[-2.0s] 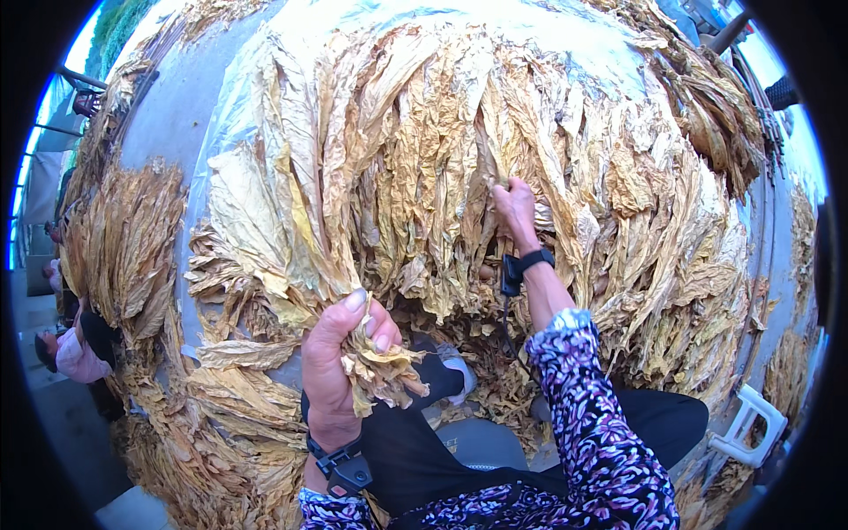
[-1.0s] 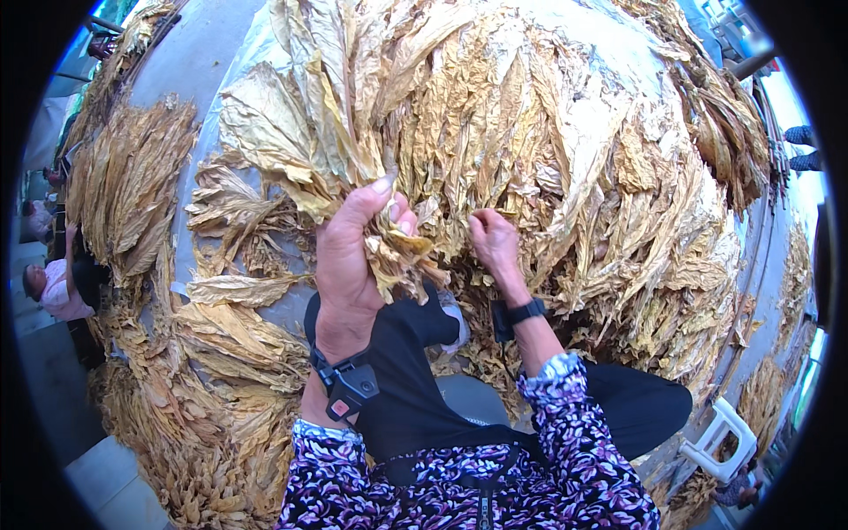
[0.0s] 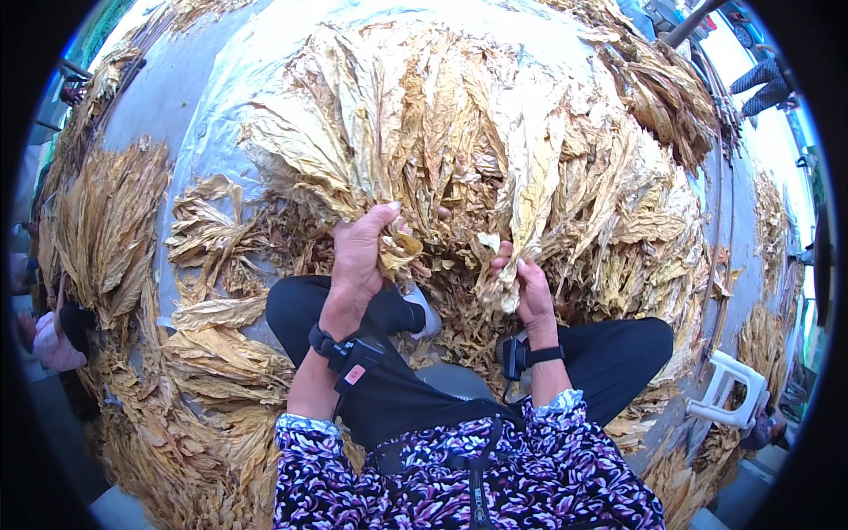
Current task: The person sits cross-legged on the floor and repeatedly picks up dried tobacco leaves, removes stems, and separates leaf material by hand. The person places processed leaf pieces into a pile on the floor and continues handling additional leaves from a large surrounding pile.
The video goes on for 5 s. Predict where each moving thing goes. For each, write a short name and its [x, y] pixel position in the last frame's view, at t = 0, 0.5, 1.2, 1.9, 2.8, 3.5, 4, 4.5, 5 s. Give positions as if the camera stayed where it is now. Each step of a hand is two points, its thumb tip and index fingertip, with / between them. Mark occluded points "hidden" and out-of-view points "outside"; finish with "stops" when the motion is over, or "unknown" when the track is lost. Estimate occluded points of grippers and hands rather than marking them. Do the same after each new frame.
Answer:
bundle of dried tobacco leaves: [338, 152] [410, 198] [403, 206] [398, 207] [407, 197] [237, 163] [262, 175] [315, 179] [321, 184]
pale yellow tobacco leaf: [534, 172] [527, 158] [490, 171] [471, 171] [482, 169] hidden hidden hidden hidden
long orange-brown tobacco leaf: hidden hidden hidden hidden hidden [408, 123] [441, 123] [452, 140] [389, 169]
left hand: [395, 206]/[399, 207] [473, 281]/[470, 269] [461, 288]/[463, 281] [458, 285]/[460, 279] [444, 282]/[448, 274] [272, 223]/[295, 218] [292, 217]/[304, 227] [366, 220]/[369, 219] [412, 220]/[412, 217]
right hand: [521, 261]/[505, 250] [503, 263]/[499, 255] [506, 242]/[503, 239] [475, 229]/[469, 233] [463, 265]/[470, 267] [393, 184]/[404, 184] [471, 219]/[473, 220] [481, 264]/[481, 238] [473, 295]/[461, 278]

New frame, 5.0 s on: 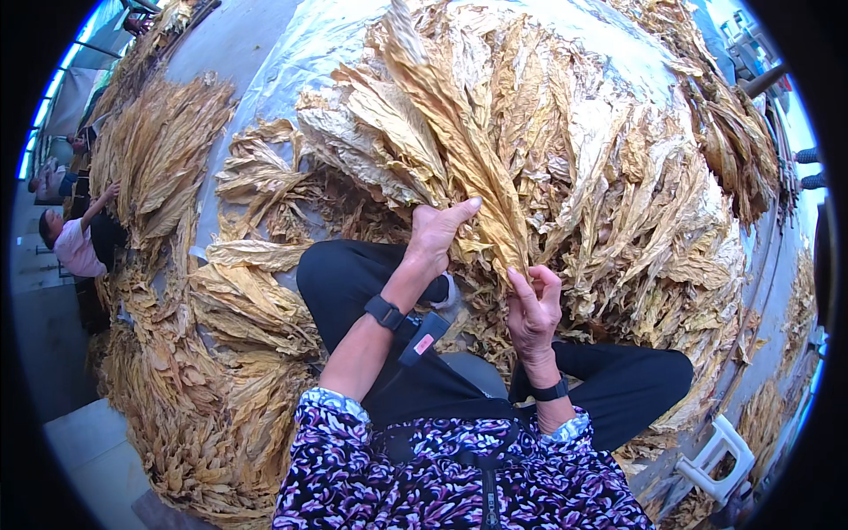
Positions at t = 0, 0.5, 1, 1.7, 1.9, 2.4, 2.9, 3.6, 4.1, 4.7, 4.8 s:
bundle of dried tobacco leaves: [391, 146] [398, 152] [423, 145] [368, 120] [371, 128] [382, 134] [353, 128] [351, 126] [380, 142] [424, 155] [423, 153]
long orange-brown tobacco leaf: [464, 146] [462, 158] [532, 177] hidden hidden hidden hidden hidden hidden hidden hidden
narrow tan tobacco leaf: hidden hidden hidden hidden hidden [529, 160] [693, 138] hidden hidden hidden hidden
slender golden tobacco leaf: hidden hidden hidden hidden hidden hidden hidden [497, 99] [571, 185] [550, 202] [552, 172]
left hand: [478, 202]/[477, 199] [471, 216]/[471, 208] [462, 207]/[460, 210] [405, 177]/[410, 192] [413, 185]/[418, 203] [420, 191]/[425, 205] [394, 175]/[399, 186] [390, 192]/[403, 206] [423, 200]/[429, 209] [476, 234]/[474, 230] [479, 237]/[478, 232]
right hand: [519, 292]/[514, 271] [506, 219]/[501, 225] [547, 225]/[545, 225] [570, 211]/[568, 208] [461, 188]/[475, 189] [514, 237]/[508, 241] [632, 257]/[625, 257] [482, 156]/[483, 162] [536, 234]/[528, 231] [544, 212]/[522, 195] [538, 201]/[518, 187]

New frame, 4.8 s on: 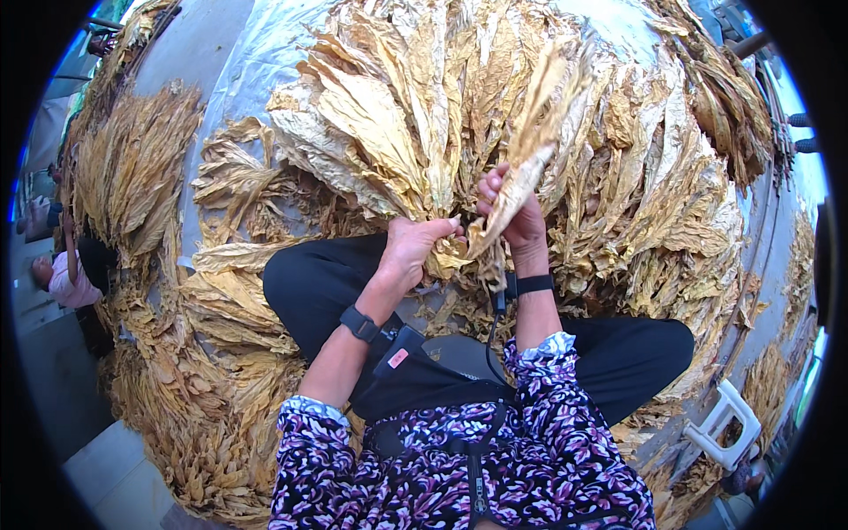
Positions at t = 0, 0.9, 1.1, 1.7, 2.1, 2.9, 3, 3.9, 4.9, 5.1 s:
bundle of dried tobacco leaves: [387, 139] [386, 143] [334, 125] [317, 131] [355, 120] [377, 128] [381, 130] [385, 141] stops
slender golden tobacco leaf: [530, 146] [483, 80] [392, 54] hidden hidden hidden hidden hidden hidden hidden
wide golden tobacco leaf: hidden hidden hidden [478, 98] [552, 134] [469, 103] [468, 116] [458, 103] stops
left hand: [455, 222]/[454, 217] [463, 216]/[458, 203] [361, 168]/[367, 188] [360, 185]/[368, 205] [407, 180]/[410, 190] [479, 214]/[475, 208] [475, 220]/[472, 213] [462, 229]/[458, 222] [458, 211]/[456, 203] [454, 207]/[450, 197]
right hand: [516, 178]/[494, 164] [457, 164]/[448, 150] [487, 158]/[484, 152] [495, 180]/[495, 179] [523, 217]/[520, 212] [480, 224]/[476, 232] [474, 227]/[473, 230] [472, 120]/[469, 122] [463, 151]/[458, 148] [469, 169]/[462, 168]

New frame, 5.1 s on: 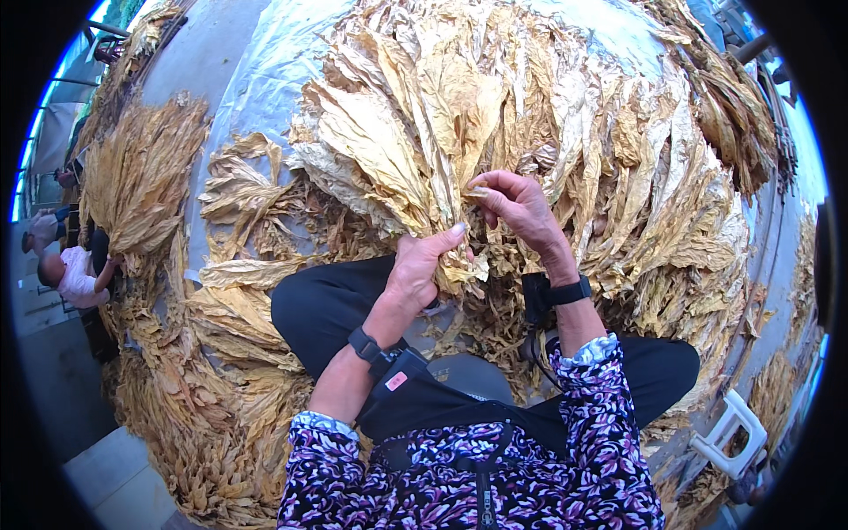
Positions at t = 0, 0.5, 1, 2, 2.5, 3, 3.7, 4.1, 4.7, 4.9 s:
bundle of dried tobacco leaves: [395, 159] [344, 144] [350, 144] [415, 165] [413, 177] [410, 182] [410, 171] [401, 163] [391, 163] [390, 162]
cream and tan tobacco leaf: hidden [503, 150] [522, 126] [559, 169] [553, 153] [516, 137] [505, 132] [478, 129] hidden hidden
left hand: [462, 230]/[458, 220] [390, 200]/[393, 217] [398, 202]/[402, 219] [477, 249]/[478, 246] [483, 265]/[480, 253] [483, 266]/[476, 251] [479, 251]/[478, 239] [473, 237]/[471, 233] [458, 226]/[482, 247] [463, 228]/[485, 249]
right hand: [477, 192]/[471, 190] [497, 257]/[503, 249] [533, 230]/[531, 229] [522, 252]/[541, 210] [540, 234]/[530, 232] [494, 205]/[506, 199] [492, 233]/[484, 230] [502, 235]/[500, 222] [472, 253]/[474, 250] [475, 256]/[478, 253]

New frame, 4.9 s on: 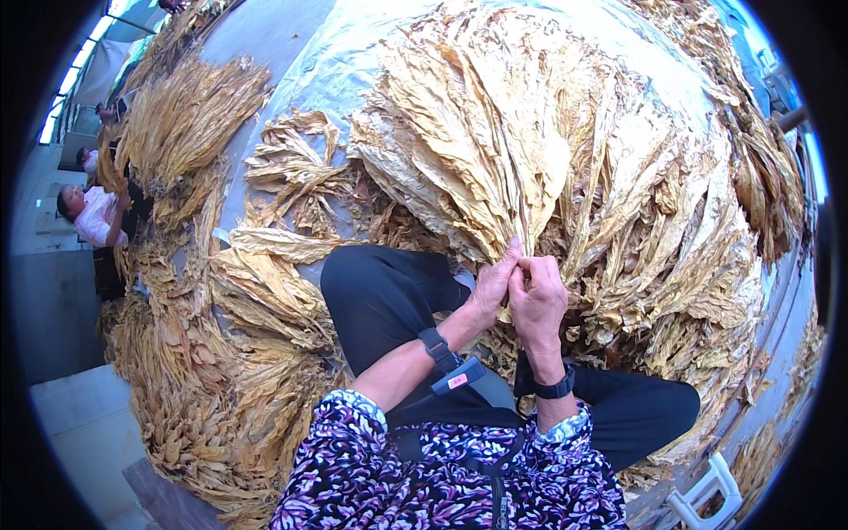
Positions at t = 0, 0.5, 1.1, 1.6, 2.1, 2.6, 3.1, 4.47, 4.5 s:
bundle of dried tobacco leaves: [457, 166] [466, 164] [464, 156] [471, 152] [490, 166] stops
wrinkled brown tobacco leaf: [457, 139] [482, 142] [547, 107] hidden hidden hidden hidden hidden hidden
narrow light yellow tobacco leaf: hidden hidden hidden hidden [597, 198] [594, 186] [577, 188] [583, 169] [580, 160]
left hand: [514, 241]/[527, 265] [522, 247]/[533, 267] [537, 257]/[536, 266] [535, 252]/[534, 261] [529, 256]/[526, 259] [532, 268]/[529, 265] [530, 271]/[527, 260] [525, 259]/[523, 255] [525, 255]/[524, 252]
right hand: [521, 268]/[525, 265] [523, 270]/[528, 268] [612, 267]/[608, 255] [692, 327]/[691, 323] [624, 289]/[625, 284] [581, 233]/[575, 232] [559, 243]/[561, 238] [553, 265]/[554, 260] [549, 266]/[550, 261]

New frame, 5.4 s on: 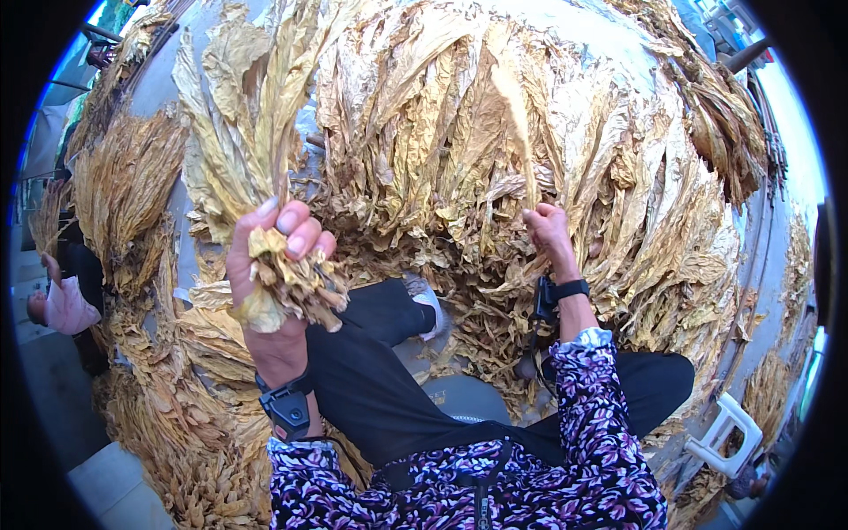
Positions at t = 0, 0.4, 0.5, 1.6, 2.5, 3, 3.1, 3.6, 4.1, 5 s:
bundle of dried tobacco leaves: [252, 152] [245, 173] [229, 169] [310, 163] [214, 170] [242, 164] [240, 167] [248, 162] [307, 160] [398, 203]
thin light tan tobacco leaf: [517, 119] [541, 117] hidden hidden hidden hidden hidden hidden hidden hidden
broad curled tan tobacco leaf: hidden hidden [437, 109] [390, 79] [230, 50] [284, 38] [285, 40] [292, 43] hidden hidden
long yellow tobacco leaf: hidden hidden hidden hidden [460, 116] [460, 116] [460, 116] [472, 114] [525, 167] [500, 210]
left hand: [258, 200]/[271, 221] [243, 210]/[255, 225] [244, 208]/[260, 227] [366, 215]/[371, 203] [226, 223]/[244, 229] [249, 209]/[272, 211] [250, 210]/[272, 213] [257, 212]/[278, 217] [336, 211]/[351, 216] [482, 281]/[476, 264]
right hand: [527, 214]/[527, 218] [534, 183]/[549, 171] [427, 184]/[424, 170] [382, 196]/[384, 168] [373, 140]/[373, 137] [507, 240]/[514, 224] [477, 228]/[485, 219] [478, 166]/[479, 166] [512, 240]/[495, 233] [520, 237]/[507, 231]

